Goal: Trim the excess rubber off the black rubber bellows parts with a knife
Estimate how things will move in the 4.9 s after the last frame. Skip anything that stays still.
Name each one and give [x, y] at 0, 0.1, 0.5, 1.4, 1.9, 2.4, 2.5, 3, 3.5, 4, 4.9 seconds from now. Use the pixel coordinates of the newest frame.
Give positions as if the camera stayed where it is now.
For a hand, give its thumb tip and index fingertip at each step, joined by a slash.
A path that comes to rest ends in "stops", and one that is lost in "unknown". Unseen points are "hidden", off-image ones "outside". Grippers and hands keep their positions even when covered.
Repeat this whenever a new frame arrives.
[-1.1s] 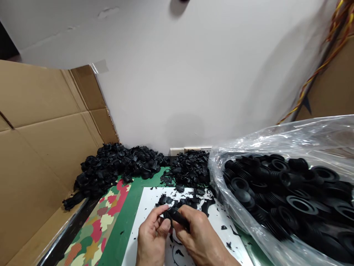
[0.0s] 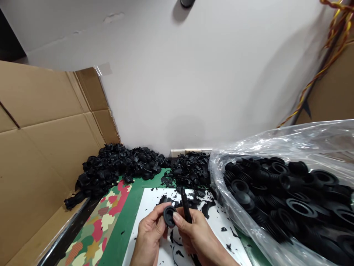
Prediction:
black rubber bellows: [170, 216] [172, 216] [173, 222] [175, 226] [174, 226] [175, 225] [175, 226] [178, 230] [177, 221] [177, 221] [178, 227]
left hand: [165, 211]/[168, 203] [165, 211]/[168, 203] [167, 219]/[170, 226] [167, 224]/[175, 237] [164, 221]/[169, 235] [167, 226]/[173, 236] [167, 225]/[174, 233] [168, 224]/[176, 236] [154, 209]/[155, 224] [157, 213]/[161, 213] [168, 224]/[177, 238]

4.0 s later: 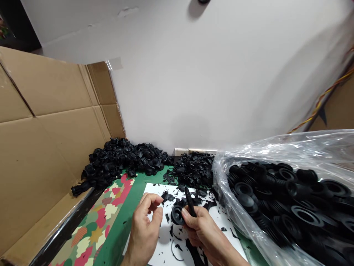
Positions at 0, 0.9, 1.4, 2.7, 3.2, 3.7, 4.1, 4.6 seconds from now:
black-handled knife: [190, 203] [186, 207] [191, 204] [191, 203] [189, 205] [196, 200] [195, 200] [194, 202]
left hand: [159, 206]/[163, 206] [169, 217]/[177, 231] [164, 206]/[166, 219] [169, 213]/[175, 222] [170, 214]/[177, 225] [160, 198]/[162, 209] [168, 204]/[171, 206] [171, 209]/[177, 220]
right hand: [177, 206]/[187, 220] [172, 213]/[182, 222] [177, 206]/[188, 218] [177, 207]/[183, 217] [174, 210]/[185, 219] [180, 202]/[191, 213] [180, 201]/[191, 214] [180, 204]/[185, 214]

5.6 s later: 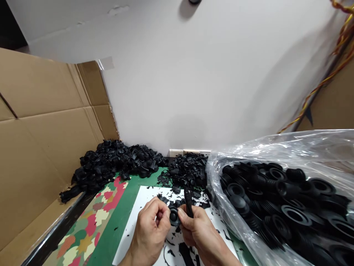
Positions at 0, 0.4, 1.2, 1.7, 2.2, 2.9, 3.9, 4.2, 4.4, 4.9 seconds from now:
black rubber bellows: [174, 216] [174, 216] [176, 213] [176, 214] [173, 214] [168, 213] stops
black-handled knife: [189, 205] [188, 205] [189, 203] [190, 203] [187, 203] [191, 204] [189, 206] [191, 202] [206, 196] [187, 210]
left hand: [166, 209]/[167, 222] [166, 211]/[168, 223] [164, 209]/[170, 220] [157, 212]/[161, 200] [174, 221]/[173, 207] [165, 220]/[166, 211] [171, 219]/[170, 206] [168, 217]/[168, 213] stops
right hand: [172, 206]/[183, 219] [173, 206]/[183, 219] [174, 207]/[184, 218] [174, 203]/[186, 218] [173, 205]/[179, 221] [173, 205]/[176, 212] [171, 209]/[175, 219] [178, 202]/[176, 208] [196, 192]/[187, 193] [173, 211]/[178, 220]

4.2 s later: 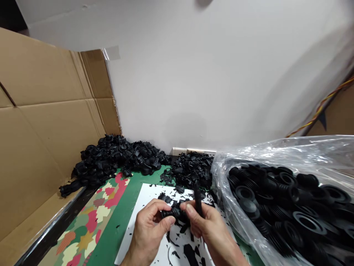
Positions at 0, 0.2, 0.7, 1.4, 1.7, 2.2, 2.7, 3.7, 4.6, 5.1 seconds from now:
black rubber bellows: [170, 214] [171, 214] [172, 215] [167, 216] [167, 216] [167, 217] [172, 223] [166, 216] [167, 218] [169, 219]
black-handled knife: [198, 202] [216, 197] [194, 211] [218, 208] [210, 205] [206, 208] [223, 199] [211, 202] [203, 218] [190, 209]
left hand: [173, 217]/[173, 212] [174, 218]/[175, 213] [175, 219]/[176, 212] [172, 215]/[173, 218] [172, 215]/[174, 218] [173, 216]/[175, 218] [181, 226]/[180, 227] [172, 216]/[172, 214] [172, 220]/[174, 220] [171, 218]/[174, 220]
right hand: [185, 202]/[181, 208] [206, 193]/[194, 192] [179, 211]/[184, 221] [198, 205]/[190, 199] [191, 208]/[187, 207] [188, 208]/[184, 212] [207, 196]/[203, 196] [194, 205]/[190, 206] [187, 216]/[182, 222] [179, 211]/[183, 224]

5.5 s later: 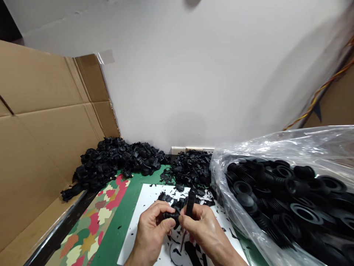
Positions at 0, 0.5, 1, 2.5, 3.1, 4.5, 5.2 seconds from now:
black-handled knife: [189, 208] [189, 208] [205, 203] [201, 212] [199, 211] [184, 206] [205, 208]
left hand: [174, 220]/[176, 214] [172, 218]/[174, 218] [169, 216]/[171, 219] [173, 221]/[176, 220] [174, 221]/[176, 222] [176, 224]/[172, 215] [174, 222]/[169, 220]
right hand: [177, 214]/[182, 225] [176, 215]/[181, 224] [187, 206]/[184, 204] [185, 211]/[182, 213] [183, 214]/[180, 214] [177, 209]/[178, 215] [183, 212]/[183, 208]

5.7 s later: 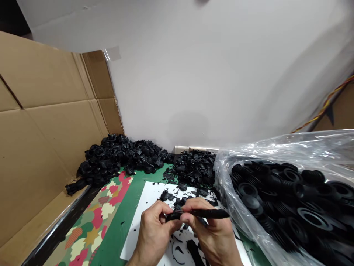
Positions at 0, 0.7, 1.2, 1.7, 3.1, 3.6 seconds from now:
black rubber bellows: [173, 216] [173, 211] [174, 211] [167, 211] [168, 213] [170, 216]
black-handled knife: [207, 214] [189, 203] [192, 202] [202, 194] [208, 206] [219, 191]
left hand: [182, 219]/[172, 218] [180, 214]/[173, 204] [176, 213]/[174, 203] [174, 211]/[174, 210] [173, 212]/[175, 217] [175, 215]/[177, 217]
right hand: [186, 210]/[186, 209] [178, 210]/[181, 219] [180, 204]/[186, 216] [192, 197]/[187, 200] [186, 209]/[184, 209] [204, 189]/[200, 192]

